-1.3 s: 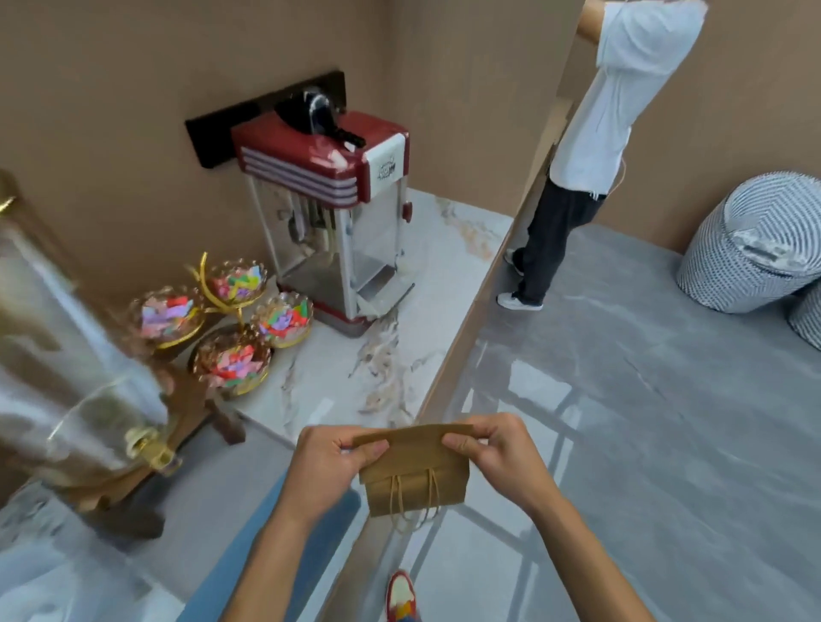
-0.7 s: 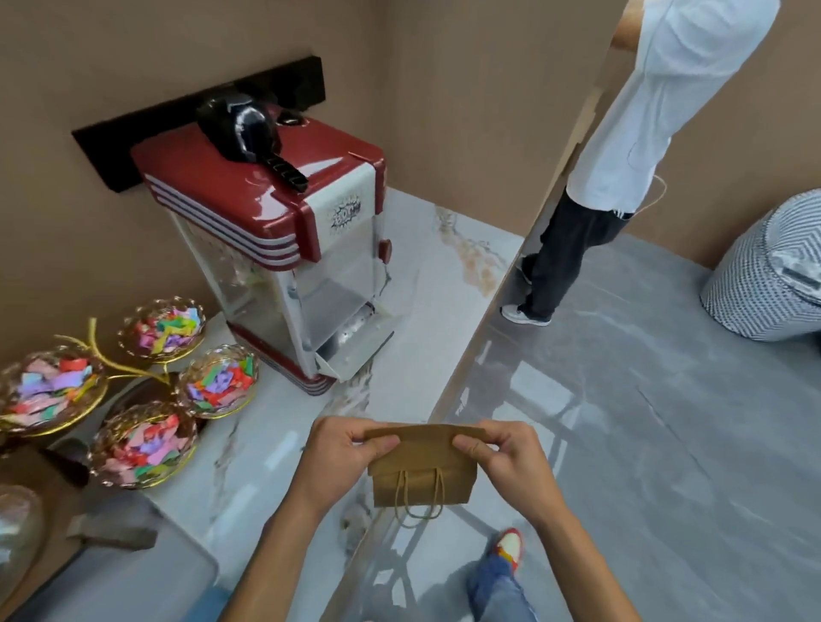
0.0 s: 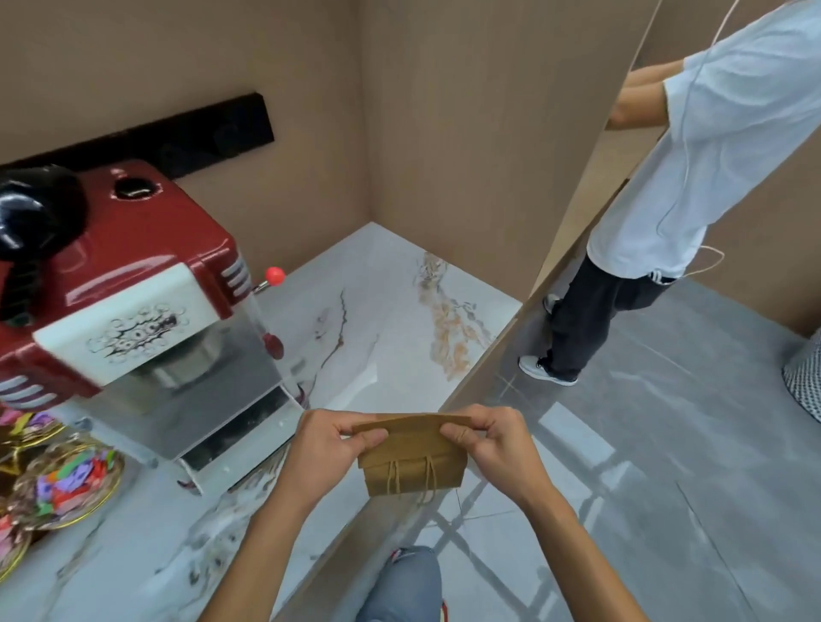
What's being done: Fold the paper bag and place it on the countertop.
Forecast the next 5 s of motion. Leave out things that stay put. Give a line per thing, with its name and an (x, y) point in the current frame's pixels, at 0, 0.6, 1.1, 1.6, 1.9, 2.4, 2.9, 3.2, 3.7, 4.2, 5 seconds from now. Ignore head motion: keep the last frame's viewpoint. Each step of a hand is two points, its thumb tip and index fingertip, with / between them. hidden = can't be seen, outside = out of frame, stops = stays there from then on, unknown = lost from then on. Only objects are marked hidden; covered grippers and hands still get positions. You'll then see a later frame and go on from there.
brown paper bag with handles: (412, 453) (480, 304) (429, 273) (393, 276) (395, 278) (396, 282) (396, 287) (396, 290) (396, 289) (399, 285) (403, 290)
left hand: (383, 433)/(394, 420) (459, 301)/(467, 279) (415, 277)/(420, 266) (379, 282)/(380, 275) (383, 287)/(386, 279) (386, 276)/(386, 275) (385, 282)/(383, 277) (384, 284)/(377, 290) (378, 288)/(378, 292) (379, 286)/(381, 285) (374, 303)/(382, 280)
right hand: (442, 425)/(438, 433) (493, 294)/(502, 297) (437, 265)/(444, 262) (397, 266)/(406, 263) (397, 270)/(398, 270) (390, 274)/(388, 276) (395, 282)/(387, 280) (395, 283)/(392, 281) (394, 277)/(390, 278) (413, 265)/(394, 271) (414, 270)/(399, 278)

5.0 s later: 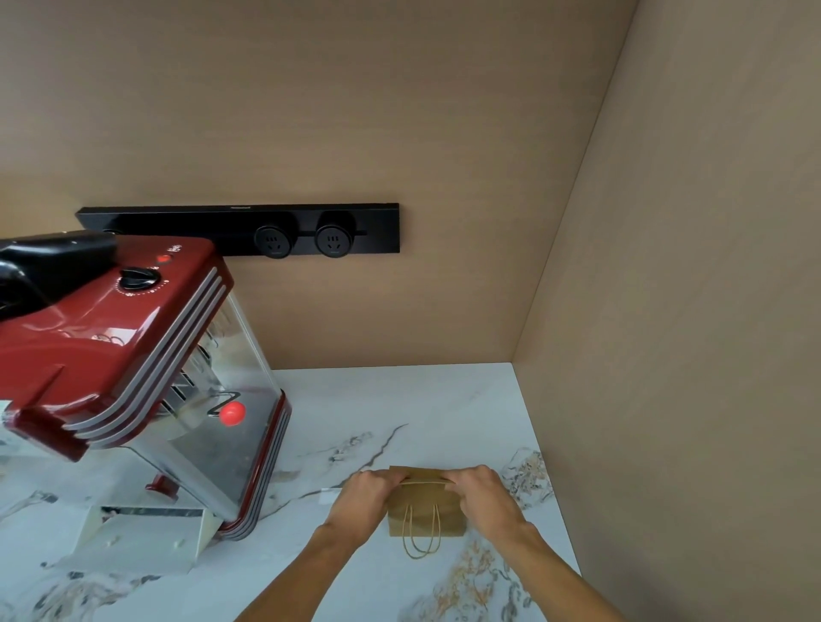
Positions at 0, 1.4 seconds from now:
right hand: (464, 486)/(442, 480) (473, 499)/(427, 467)

